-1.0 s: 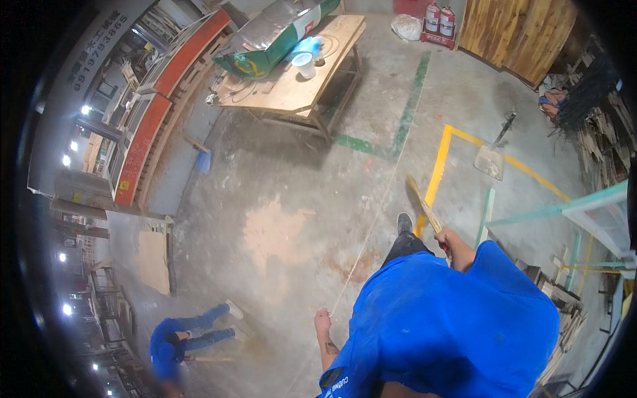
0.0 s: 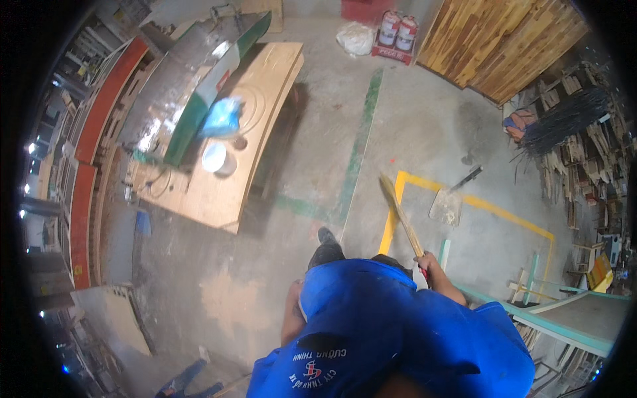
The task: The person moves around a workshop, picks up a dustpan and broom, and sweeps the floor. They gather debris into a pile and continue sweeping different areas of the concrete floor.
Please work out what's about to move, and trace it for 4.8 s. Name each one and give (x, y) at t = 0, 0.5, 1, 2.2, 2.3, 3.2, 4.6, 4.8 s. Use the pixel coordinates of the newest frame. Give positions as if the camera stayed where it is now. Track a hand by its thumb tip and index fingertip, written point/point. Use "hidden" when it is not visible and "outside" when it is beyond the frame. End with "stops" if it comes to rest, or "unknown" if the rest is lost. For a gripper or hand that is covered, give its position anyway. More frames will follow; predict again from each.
straw broom with red grip: (403, 219) (424, 178) (408, 92) (338, 55) (334, 66) (360, 201) (267, 255) (237, 248)
metal dustpan with long black handle: (448, 204) (448, 204) (448, 204) (448, 204) (448, 204) (449, 208) (342, 291) (309, 309)
left hand: (310, 273)/(308, 275) (298, 133)/(295, 136) (319, 116)/(320, 116) (412, 103)/(414, 109) (416, 113)/(418, 118) (473, 179)/(475, 179) (368, 258)/(373, 257) (328, 287)/(333, 287)
right hand: (413, 257)/(417, 255) (423, 200)/(422, 208) (415, 105)/(419, 110) (349, 55)/(354, 53) (347, 63)/(351, 61) (356, 165)/(348, 171) (303, 215)/(292, 212) (274, 238)/(265, 232)

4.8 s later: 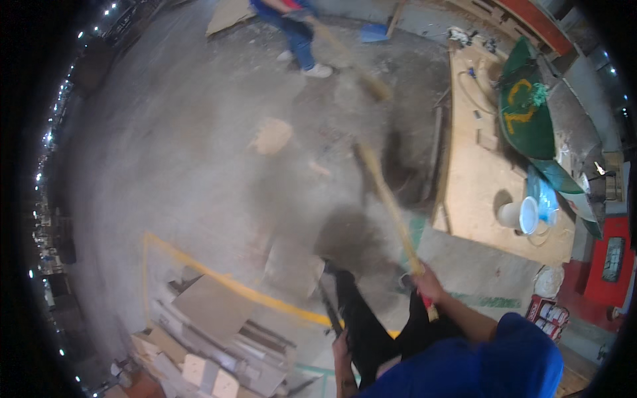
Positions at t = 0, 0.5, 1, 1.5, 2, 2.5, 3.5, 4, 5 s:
straw broom with red grip: (392, 211) (393, 202) (331, 134) (294, 153) (273, 181) (293, 123) (227, 159) (269, 127) (238, 154)
metal dustpan with long black handle: (297, 269) (231, 203) (224, 166) (224, 157) (227, 161) (223, 158) (223, 155) (224, 160) (215, 168)
left hand: (346, 328)/(347, 333) (232, 259)/(233, 278) (196, 190)/(193, 194) (191, 169)/(187, 174) (192, 180)/(190, 185) (193, 174)/(194, 179) (199, 167)/(193, 173) (192, 185)/(189, 191) (189, 191)/(186, 198)
right hand: (411, 273)/(414, 255) (378, 241)/(387, 236) (327, 157)/(340, 146) (261, 181)/(282, 183) (257, 198)/(259, 199) (287, 142)/(298, 136) (233, 174)/(241, 168) (271, 156)/(280, 138) (234, 173)/(247, 160)

